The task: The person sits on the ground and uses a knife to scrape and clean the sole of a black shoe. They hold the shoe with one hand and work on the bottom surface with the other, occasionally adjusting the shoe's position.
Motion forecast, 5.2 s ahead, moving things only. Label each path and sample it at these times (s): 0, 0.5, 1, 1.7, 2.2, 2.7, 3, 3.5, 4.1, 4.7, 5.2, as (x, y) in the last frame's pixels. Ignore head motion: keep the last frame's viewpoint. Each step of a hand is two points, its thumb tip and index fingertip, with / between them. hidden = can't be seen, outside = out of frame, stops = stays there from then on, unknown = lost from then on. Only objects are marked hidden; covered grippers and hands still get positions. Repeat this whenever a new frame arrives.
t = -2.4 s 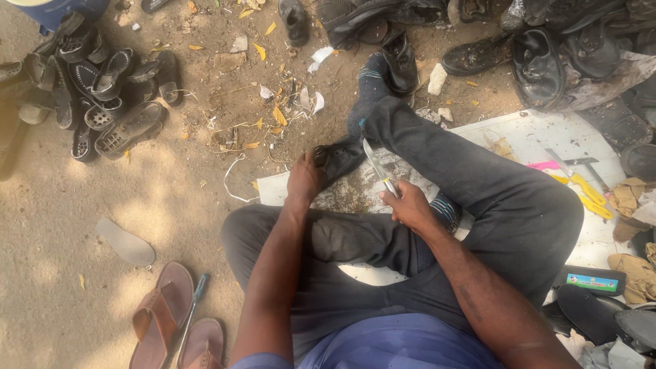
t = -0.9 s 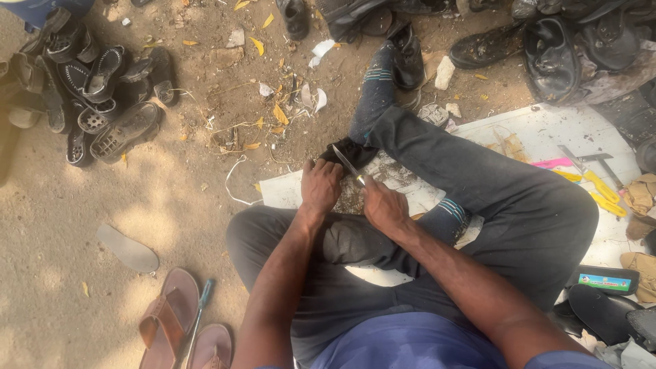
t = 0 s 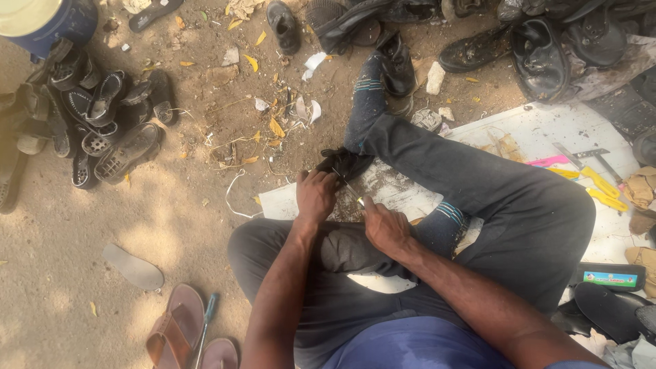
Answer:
knife: (354, 193) (355, 196) (350, 192) (341, 215) (362, 209) (391, 194) (390, 209) (379, 198) (391, 211) (388, 180) (393, 190)
black leather shoe: (343, 167) (343, 165) (345, 163) (344, 165) (350, 172) (365, 160) (366, 159) (374, 159) (374, 165) (366, 178) (351, 178)
left hand: (333, 178)/(335, 176) (335, 178)/(334, 174) (338, 181)/(337, 176) (332, 173)/(335, 169) (350, 195)/(345, 190) (386, 178)/(383, 175) (387, 174)/(383, 174) (378, 156)/(380, 160) (362, 190)/(371, 176) (372, 181)/(370, 174) (365, 175)/(365, 172)
right hand: (364, 207)/(366, 200) (362, 213)/(367, 202) (353, 206)/(356, 215) (340, 229)/(345, 235) (364, 221)/(366, 228) (391, 205)/(392, 214) (386, 214)/(390, 220) (374, 206)/(377, 203) (383, 223)/(385, 225) (389, 191)/(392, 196) (395, 203)/(398, 194)

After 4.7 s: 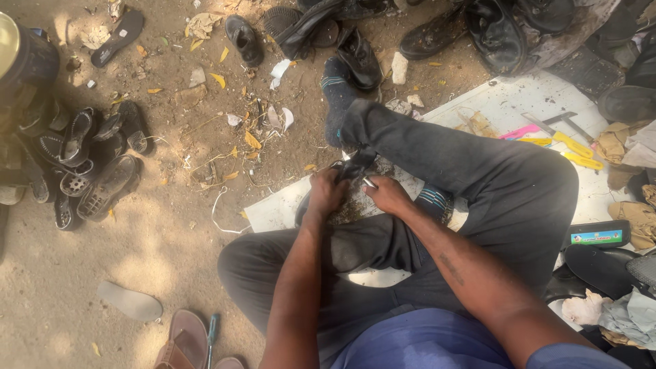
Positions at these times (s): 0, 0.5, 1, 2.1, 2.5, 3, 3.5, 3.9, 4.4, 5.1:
knife: (363, 177) (368, 186) (358, 182) (347, 186) (344, 189) (346, 194) (349, 180) (350, 183) (346, 189) (359, 206)
black leather shoe: (340, 178) (325, 180) (324, 185) (326, 180) (327, 176) (327, 173) (332, 174) (326, 170) (319, 169) (325, 169)
left hand: (347, 180)/(344, 174) (338, 176)/(338, 172) (342, 177)/(342, 175) (334, 172)/(335, 166) (332, 170)/(331, 165) (332, 162)/(331, 157) (328, 157)/(327, 152) (321, 157)/(321, 150) (308, 153)/(308, 146) (346, 180)/(332, 188)
right hand: (365, 188)/(370, 192) (371, 198)/(373, 189) (362, 192)/(364, 178) (352, 197)/(353, 193) (348, 203)/(348, 200) (350, 205)/(352, 190) (354, 189)/(354, 177) (355, 193)/(358, 189) (352, 202)/(356, 194) (363, 216)/(367, 214)

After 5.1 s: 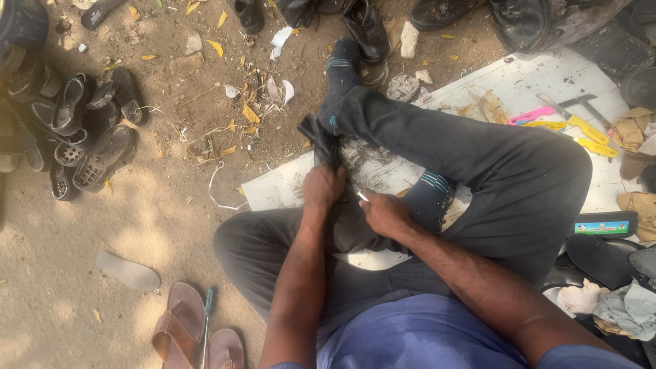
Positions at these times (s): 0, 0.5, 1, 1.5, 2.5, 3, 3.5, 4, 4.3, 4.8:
knife: (359, 193) (377, 211) (372, 201) (353, 200) (324, 148) (329, 156) (345, 186) (364, 172) (350, 177) (350, 184)
black leather shoe: (324, 152) (334, 153) (342, 152) (343, 160) (312, 166) (310, 170) (308, 188) (277, 190) (297, 181) outside
black shoe sole: hidden hidden hidden hidden hidden (331, 147) (339, 163) stops
left hand: (345, 164)/(331, 172) (344, 162)/(343, 172) (343, 163)/(343, 167) (331, 167)/(334, 168) (318, 157)/(311, 154) (316, 156)/(312, 160) (311, 167)/(307, 173) (283, 165)/(266, 160) (318, 157)/(311, 165) (535, 308)/(569, 290)
right hand: (362, 203)/(366, 201) (384, 223)/(385, 220) (368, 213)/(372, 216) (348, 205)/(347, 210) (333, 160)/(334, 149) (342, 170)/(344, 164) (359, 195)/(357, 188) (377, 191)/(377, 181) (360, 189)/(355, 179) (361, 198)/(362, 188)

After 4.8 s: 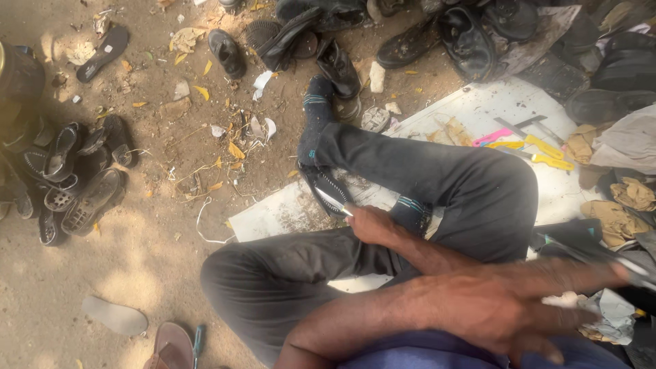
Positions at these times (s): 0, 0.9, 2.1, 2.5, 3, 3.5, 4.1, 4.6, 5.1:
knife: (338, 206) (336, 173) (332, 201) (327, 211) (339, 200) (319, 201) (304, 178) (308, 179) (310, 180)
black shoe sole: (327, 189) (126, 134) hidden hidden hidden hidden hidden hidden hidden
black leather shoe: (338, 69) (338, 69) (276, 153) (292, 190) (296, 172) (301, 173) (300, 169) stops
left hand: (509, 313)/(536, 293) (159, 158)/(177, 158) (283, 166)/(266, 158) (296, 215)/(297, 210) (301, 191)/(296, 187) (303, 188)/(302, 184) (303, 186)/(300, 183) (301, 184)/(298, 180) (302, 181)/(296, 177)
right hand: (349, 219)/(350, 209) (344, 189)/(345, 175) (338, 209)/(337, 199) (335, 225)/(333, 206) (341, 209)/(346, 202) (331, 218)/(332, 202) (314, 189)/(313, 174) (319, 192)/(319, 176) (327, 193)/(325, 181)

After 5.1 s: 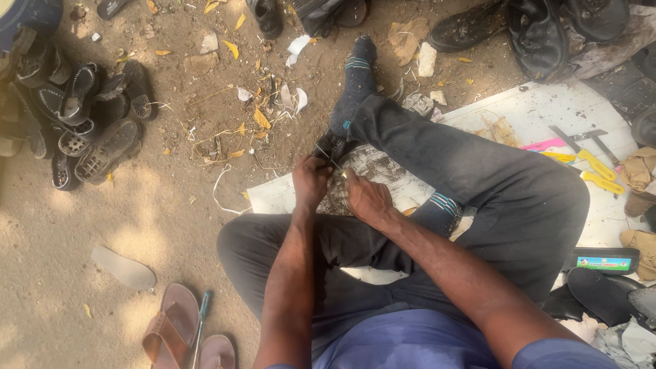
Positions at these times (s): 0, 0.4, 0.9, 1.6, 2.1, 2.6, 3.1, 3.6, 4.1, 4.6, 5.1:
knife: (339, 169) (349, 176) (348, 177) (363, 196) (362, 210) (353, 210) (372, 207) (401, 192) (392, 202) (398, 204) (380, 166)
black leather shoe: (327, 153) (330, 152) (334, 153) (353, 154) (355, 163) (357, 168) (360, 166) (389, 166) (388, 161) (389, 167) (340, 169)
left hand: (331, 169)/(325, 164) (333, 170)/(327, 164) (335, 170)/(330, 163) (359, 173)/(355, 170) (356, 172)/(354, 168) (354, 172)/(354, 168) (362, 192)/(356, 181) (400, 170)/(396, 169) (394, 159)/(394, 163) (380, 183)/(384, 174) (369, 166)/(362, 163)
right hand: (356, 186)/(355, 173) (357, 190)/(358, 186) (352, 190)/(348, 197) (362, 207)/(362, 207) (355, 214)/(352, 217) (346, 217)/(344, 219) (375, 222)/(371, 223) (398, 199)/(395, 204) (385, 210)/(384, 210) (396, 216)/(396, 222) (382, 178)/(383, 169)

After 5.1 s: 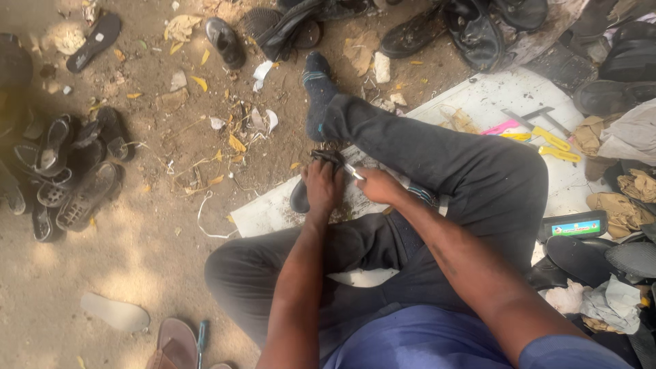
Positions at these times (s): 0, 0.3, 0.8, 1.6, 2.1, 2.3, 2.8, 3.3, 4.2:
knife: (354, 172) (350, 174) (355, 200) (343, 172) (347, 183) (342, 180) (337, 180) (340, 203) (351, 217)
left hand: (342, 173)/(336, 172) (339, 168)/(334, 166) (338, 164)/(332, 164) (325, 158)/(321, 162) (316, 157)/(317, 161) (314, 158)/(314, 163) (305, 157)/(305, 161) (302, 158)/(302, 160) (345, 181)/(309, 160)
right hand: (357, 184)/(357, 175) (353, 183)/(354, 176) (353, 206)/(355, 200) (345, 181)/(345, 167) (349, 191)/(349, 179) (347, 187)/(346, 182) (343, 192)/(345, 192) (345, 216)/(345, 214) (351, 222)/(356, 226)

